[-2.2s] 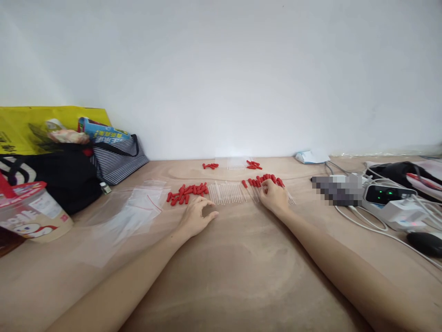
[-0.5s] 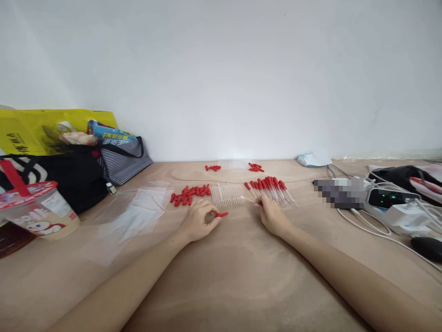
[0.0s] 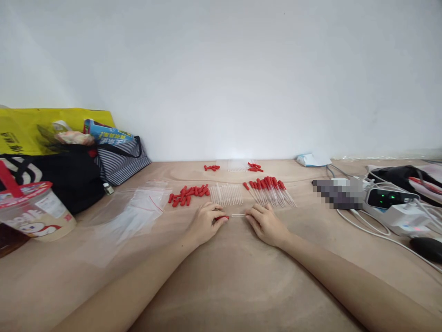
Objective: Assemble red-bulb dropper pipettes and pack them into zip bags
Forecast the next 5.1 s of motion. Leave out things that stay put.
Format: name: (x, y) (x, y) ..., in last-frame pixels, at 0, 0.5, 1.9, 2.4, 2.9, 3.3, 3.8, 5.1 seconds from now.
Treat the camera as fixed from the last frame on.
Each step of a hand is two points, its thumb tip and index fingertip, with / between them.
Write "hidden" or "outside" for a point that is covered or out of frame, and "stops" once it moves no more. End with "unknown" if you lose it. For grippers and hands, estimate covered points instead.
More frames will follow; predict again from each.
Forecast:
red rubber bulb: (221, 218) (223, 213) (223, 225) (235, 198) hidden hidden hidden hidden
clear glass pipette tube: (239, 215) (237, 214) (234, 224) (244, 205) hidden hidden hidden hidden
left hand: (227, 219)/(228, 218) (226, 215)/(228, 217) (230, 226)/(229, 230) (220, 216)/(222, 202) (221, 218)/(212, 223) (210, 203)/(205, 207) (203, 193)/(201, 194) (222, 214)/(225, 214)
right hand: (248, 218)/(245, 219) (245, 219)/(241, 220) (237, 224)/(238, 231) (251, 211)/(247, 209) (259, 192)/(260, 192) (246, 194)/(248, 196) (244, 193)/(246, 197) (244, 212)/(244, 215)

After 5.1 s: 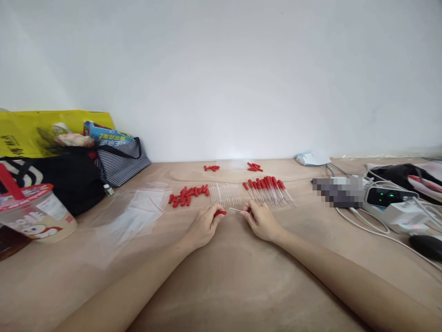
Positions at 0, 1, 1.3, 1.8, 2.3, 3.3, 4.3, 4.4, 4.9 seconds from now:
red rubber bulb: (221, 212) (222, 221) (222, 220) (221, 219) hidden hidden hidden hidden hidden
clear glass pipette tube: (237, 210) (234, 220) (233, 220) (230, 218) hidden hidden hidden hidden hidden
clear glass pipette tube: hidden hidden hidden hidden hidden hidden (252, 202) (247, 206) (242, 210)
left hand: (222, 215)/(225, 214) (226, 222)/(228, 223) (226, 222)/(228, 225) (225, 220)/(227, 223) (203, 206)/(202, 196) (194, 201)/(186, 201) (214, 219)/(230, 214) (214, 218)/(228, 217) (219, 225)/(216, 221)
right hand: (243, 212)/(244, 215) (239, 221)/(243, 223) (236, 220)/(238, 224) (232, 218)/(233, 223) (260, 191)/(260, 188) (240, 192)/(243, 196) (256, 208)/(249, 204) (255, 210)/(247, 209) (250, 213)/(246, 216)

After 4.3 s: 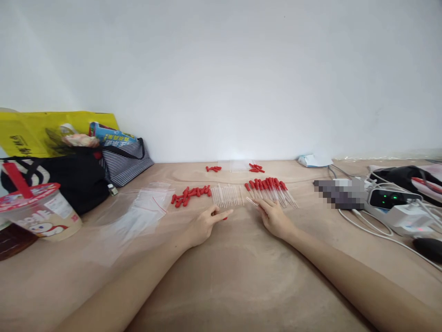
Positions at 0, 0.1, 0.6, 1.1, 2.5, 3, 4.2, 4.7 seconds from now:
red rubber bulb: (224, 219) (224, 219) (219, 222) (221, 216) (226, 224) (225, 226) (272, 186) hidden
clear glass pipette tube: (254, 203) (249, 206) (245, 211) (241, 215) (237, 221) (236, 225) hidden hidden
left hand: (216, 219)/(232, 215) (217, 218)/(230, 217) (221, 225)/(219, 221) (224, 216)/(226, 217) (230, 224)/(233, 226) (231, 227)/(232, 231) (217, 215)/(218, 211) (217, 215)/(218, 211)
right hand: (258, 209)/(251, 205) (257, 211)/(250, 209) (252, 214)/(248, 216) (247, 218)/(245, 220) (246, 222)/(239, 225) (239, 223)/(239, 228) (269, 188)/(269, 187) (258, 190)/(258, 191)

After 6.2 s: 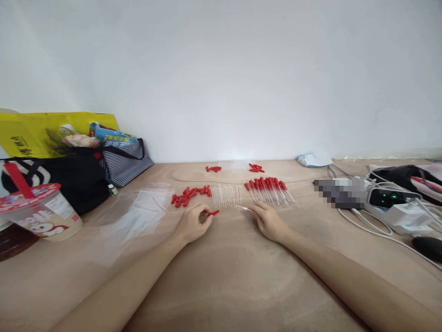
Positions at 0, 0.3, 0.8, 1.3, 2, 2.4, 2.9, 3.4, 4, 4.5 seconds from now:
red rubber bulb: (213, 213) (216, 216) (223, 212) (223, 221) (224, 226) (223, 220) (249, 184) hidden hidden hidden
clear glass pipette tube: (244, 207) (241, 209) (235, 213) (235, 221) (234, 225) (233, 220) hidden hidden hidden hidden
left hand: (210, 214)/(211, 215) (219, 219)/(222, 214) (223, 215)/(229, 213) (227, 222)/(229, 225) (229, 227)/(230, 232) (226, 222)/(230, 220) (217, 215)/(218, 211) (216, 214)/(217, 211) (203, 192)/(200, 192) (208, 206)/(209, 205)
right hand: (255, 213)/(245, 211) (251, 214)/(243, 213) (243, 218)/(235, 216) (241, 224)/(237, 227) (239, 226)/(236, 230) (239, 224)/(236, 225) (254, 192)/(251, 190) (247, 192)/(248, 193) (238, 194)/(242, 196) (247, 204)/(243, 203)

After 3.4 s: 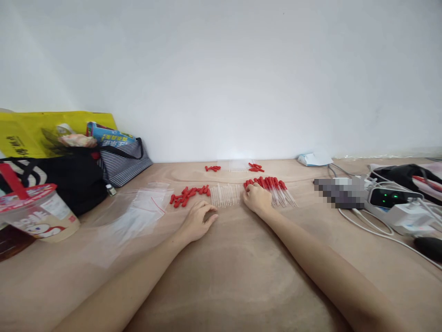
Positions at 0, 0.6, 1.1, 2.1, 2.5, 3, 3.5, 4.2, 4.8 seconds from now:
red rubber bulb: hidden hidden (211, 204) (223, 217) (220, 222) (221, 227) (221, 221) (259, 185) hidden
clear glass pipette tube: hidden hidden (240, 200) (235, 217) (233, 222) (233, 226) (231, 221) hidden hidden
left hand: (215, 214)/(216, 212) (202, 192)/(199, 192) (207, 206)/(208, 206) (225, 218)/(227, 223) (226, 223)/(227, 227) (228, 228)/(228, 231) (226, 224)/(228, 226) (216, 215)/(216, 213) (209, 192)/(205, 195)
right hand: (247, 192)/(247, 193) (237, 193)/(241, 195) (246, 204)/(243, 203) (242, 221)/(236, 222) (242, 223)/(237, 225) (239, 227)/(235, 230) (237, 226)/(232, 226) (260, 189)/(257, 188) (237, 192)/(241, 195)

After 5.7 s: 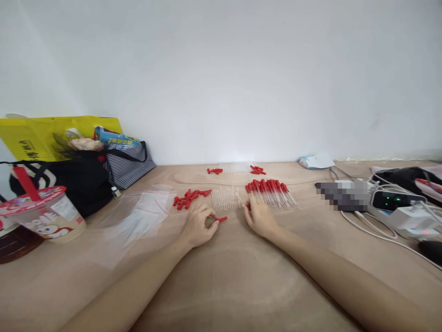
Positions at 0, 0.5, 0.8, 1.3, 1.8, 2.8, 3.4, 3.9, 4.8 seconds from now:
red rubber bulb: (222, 219) (223, 221) (226, 215) (226, 220) (225, 225) (224, 228) (220, 222) (222, 220) (245, 188)
clear glass pipette tube: (242, 201) (244, 213) (241, 216) (238, 221) (237, 225) (236, 227) (237, 221) (236, 221) hidden
left hand: (217, 220)/(217, 220) (226, 221)/(228, 222) (226, 217)/(230, 219) (230, 221)/(234, 223) (231, 227)/(233, 229) (232, 229)/(233, 231) (227, 223)/(227, 225) (227, 222)/(229, 226) (198, 200)/(197, 196)
right hand: (245, 206)/(246, 207) (252, 217)/(244, 215) (249, 220)/(244, 220) (246, 224)/(240, 225) (244, 227)/(241, 231) (239, 228)/(237, 232) (247, 222)/(244, 224) (245, 225)/(243, 226) (246, 197)/(248, 198)

